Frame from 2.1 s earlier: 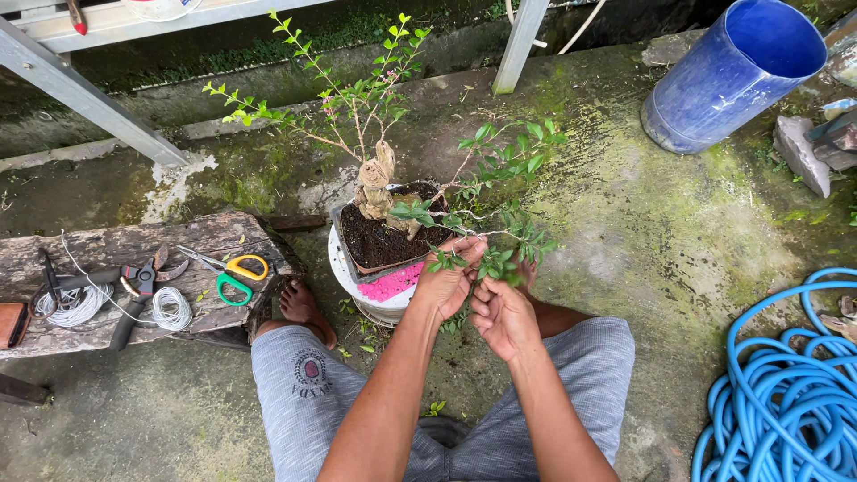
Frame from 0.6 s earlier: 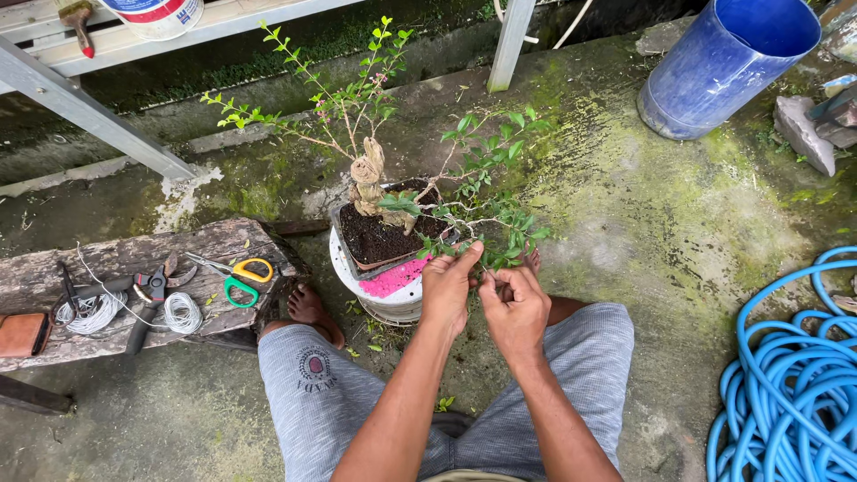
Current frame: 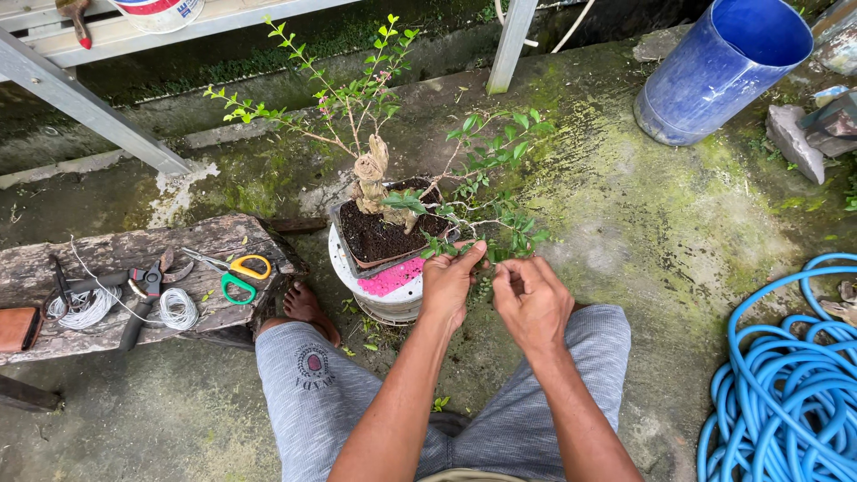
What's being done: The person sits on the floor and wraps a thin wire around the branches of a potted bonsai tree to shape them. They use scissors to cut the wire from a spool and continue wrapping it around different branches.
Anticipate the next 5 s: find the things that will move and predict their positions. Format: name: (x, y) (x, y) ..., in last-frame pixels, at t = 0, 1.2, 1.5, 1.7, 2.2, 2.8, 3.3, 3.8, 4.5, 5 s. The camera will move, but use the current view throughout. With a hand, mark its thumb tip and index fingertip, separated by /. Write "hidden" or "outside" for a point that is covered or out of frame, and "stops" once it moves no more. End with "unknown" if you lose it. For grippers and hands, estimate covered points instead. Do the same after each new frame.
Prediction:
right hand: (507, 271)/(502, 271) (487, 245)/(487, 243) (487, 245)/(492, 246) (494, 254)/(508, 259) (494, 250)/(491, 244) (496, 243)/(491, 224) (488, 245)/(483, 229) (479, 242)/(477, 218) (496, 253)/(488, 235) (501, 236)/(503, 241)

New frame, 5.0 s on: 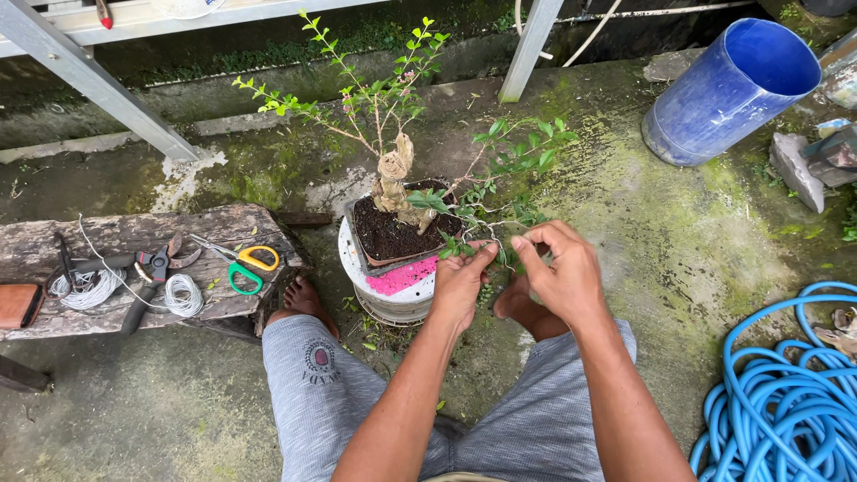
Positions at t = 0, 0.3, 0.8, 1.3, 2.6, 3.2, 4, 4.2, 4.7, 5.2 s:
right hand: (519, 244)/(521, 248) (502, 263)/(502, 252) (496, 246)/(505, 257) (538, 266)/(544, 263) (508, 268)/(510, 266) (504, 273)/(499, 264) (524, 248)/(519, 249) (523, 250)/(516, 252) (529, 237)/(523, 237) (520, 256)/(518, 249)

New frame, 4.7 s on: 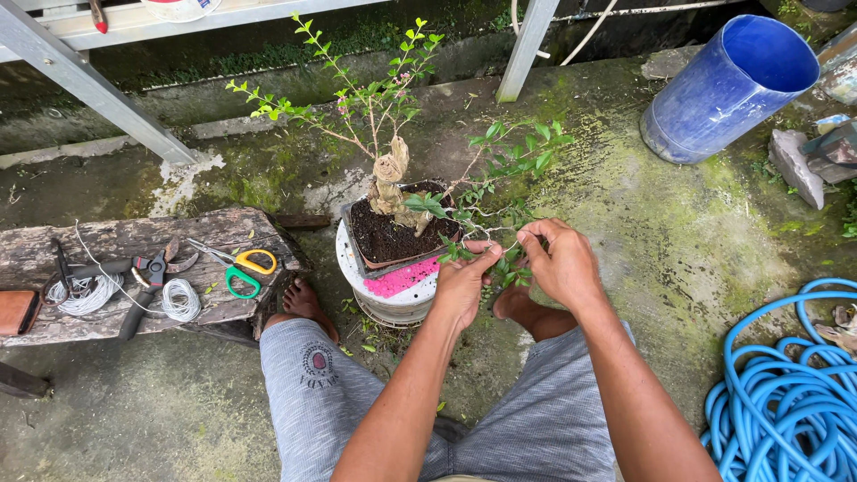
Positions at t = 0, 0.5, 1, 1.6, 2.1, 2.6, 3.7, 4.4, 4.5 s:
left hand: (501, 249)/(494, 246) (500, 252)/(492, 246) (504, 248)/(497, 243) (507, 249)/(497, 241) (504, 251)/(495, 245) (506, 250)/(497, 245) (514, 261)/(504, 252) (512, 255)/(506, 250) (510, 253)/(505, 249)
right hand: (527, 237)/(520, 238) (518, 257)/(516, 250) (507, 270)/(505, 271) (510, 275)/(511, 276) (519, 267)/(520, 265) (505, 276)/(510, 268) (524, 264)/(519, 266) (521, 266)/(526, 261) (520, 263)/(526, 259)

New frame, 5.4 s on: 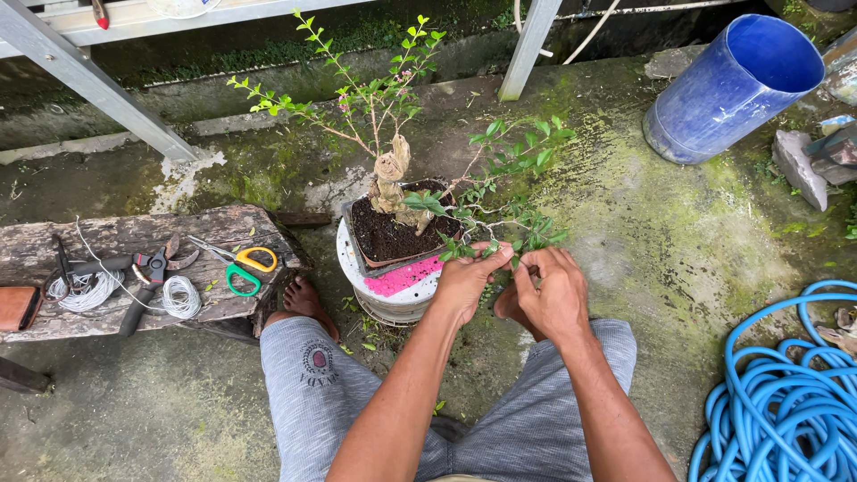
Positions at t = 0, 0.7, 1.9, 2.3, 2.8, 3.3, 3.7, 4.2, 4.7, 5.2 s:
left hand: (513, 253)/(507, 247) (510, 252)/(506, 246) (510, 251)/(506, 247) (509, 251)/(509, 251) (507, 252)/(508, 251) (512, 248)/(507, 253) (511, 250)/(505, 253) (510, 251)/(509, 253) (463, 257)/(483, 243) (506, 252)/(495, 257)
right hand: (522, 269)/(524, 270) (506, 283)/(513, 268) (525, 271)/(526, 259) (524, 272)/(523, 261) (520, 272)/(518, 263) (517, 275)/(513, 271) (520, 275)/(514, 270) (524, 270)/(519, 266) (548, 253)/(541, 244) (493, 236)/(489, 241)

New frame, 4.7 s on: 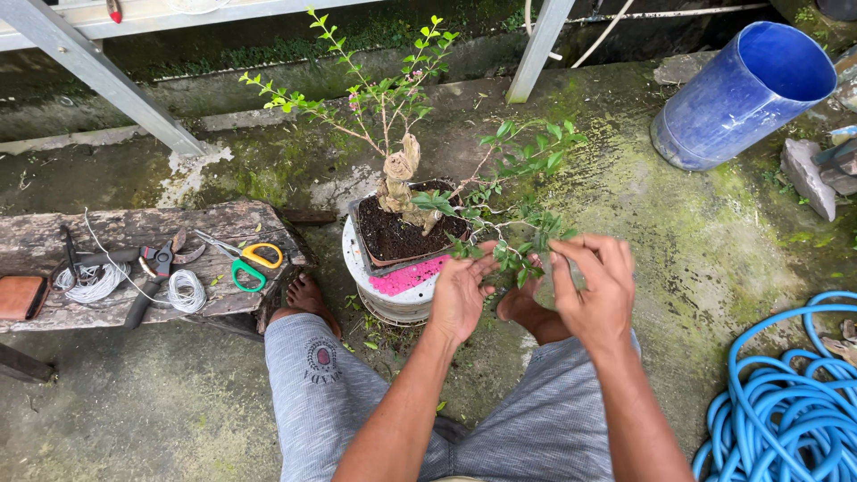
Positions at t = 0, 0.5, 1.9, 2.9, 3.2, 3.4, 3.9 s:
left hand: (471, 258)/(491, 244) (515, 254)/(503, 259) (509, 254)/(501, 257) (497, 245)/(495, 241) (496, 250)/(492, 245) (452, 239)/(466, 232) (483, 225)/(483, 222)
right hand: (558, 256)/(551, 246) (503, 237)/(498, 242) (496, 230)/(512, 238) (507, 227)/(507, 226) (512, 223)/(505, 215) (572, 207)/(566, 205) (510, 226)/(506, 227)

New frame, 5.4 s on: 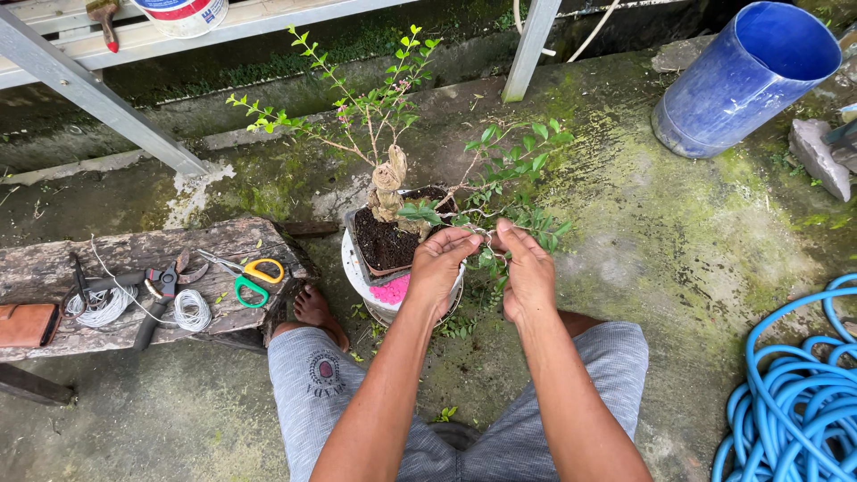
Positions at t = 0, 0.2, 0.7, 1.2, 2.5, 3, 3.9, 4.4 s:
piece of thin silver wire: (489, 241) (490, 241) (483, 240) (471, 249) stops
left hand: (482, 239)/(476, 231) (482, 240)/(476, 231) (472, 234)/(469, 228) (409, 358)/(409, 355) (402, 359)/(402, 355) (381, 280)/(358, 253) (364, 283)/(347, 253) (426, 245)/(422, 227)
right hand: (502, 224)/(502, 224) (500, 226)/(502, 224) (506, 226)/(505, 226) (501, 238)/(500, 235) (486, 257)/(485, 249) (578, 373)/(590, 355) (554, 362)/(561, 349) (552, 360)/(558, 347)

